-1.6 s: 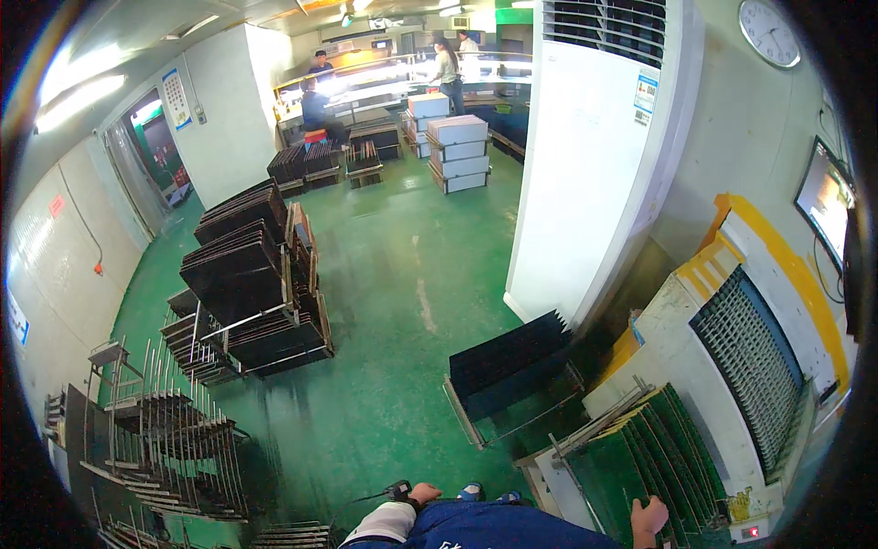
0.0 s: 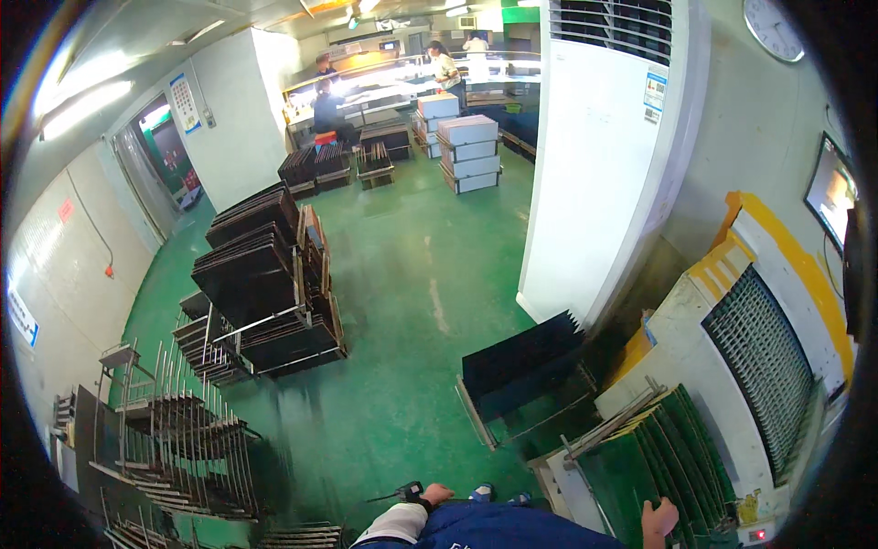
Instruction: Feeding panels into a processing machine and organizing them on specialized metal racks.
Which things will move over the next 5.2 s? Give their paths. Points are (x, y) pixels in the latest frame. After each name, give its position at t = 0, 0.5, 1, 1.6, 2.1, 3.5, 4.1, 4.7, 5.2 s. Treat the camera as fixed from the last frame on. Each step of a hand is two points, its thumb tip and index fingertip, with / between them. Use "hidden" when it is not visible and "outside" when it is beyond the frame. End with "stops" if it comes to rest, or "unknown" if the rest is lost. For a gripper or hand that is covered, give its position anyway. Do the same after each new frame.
green circuit board panel: (620, 483) (619, 482) (622, 484) (645, 478) (743, 439) (784, 353) (787, 341) stops
left hand: (453, 492)/(448, 495) (456, 497)/(451, 498) (467, 495)/(462, 499) (479, 495)/(473, 497) (491, 494)/(487, 496) (480, 497)/(478, 498) (490, 501)/(484, 503) (484, 502)/(478, 501) (491, 489)/(487, 491)
right hand: (647, 506)/(660, 504) (648, 508)/(660, 506) (644, 509)/(656, 509) (667, 506)/(680, 504) (766, 499)/(770, 492) (771, 382)/(768, 384) (764, 377)/(772, 370) (763, 380)/(769, 375) (705, 458)/(702, 454)

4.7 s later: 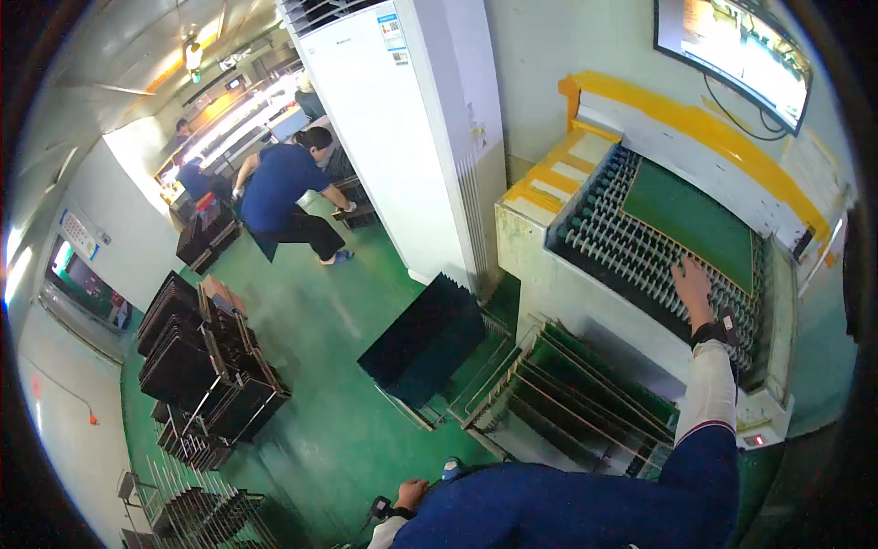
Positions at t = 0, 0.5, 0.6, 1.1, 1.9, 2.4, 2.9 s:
green circuit board panel: (569, 423) (569, 423) (569, 423) (569, 423) (570, 421) (695, 346) (691, 317)
left hand: (427, 483)/(425, 484) (423, 471)/(423, 473) (422, 473)/(421, 475) (413, 474)/(414, 477) (414, 476)/(415, 481) (425, 470)/(425, 474) (395, 449)/(398, 452)
right hand: (677, 271)/(686, 260) (599, 404)/(597, 398) (573, 434)/(573, 425) (557, 456)/(567, 447) (578, 461)/(590, 449) (737, 446)/(749, 425) (705, 409)/(700, 402)

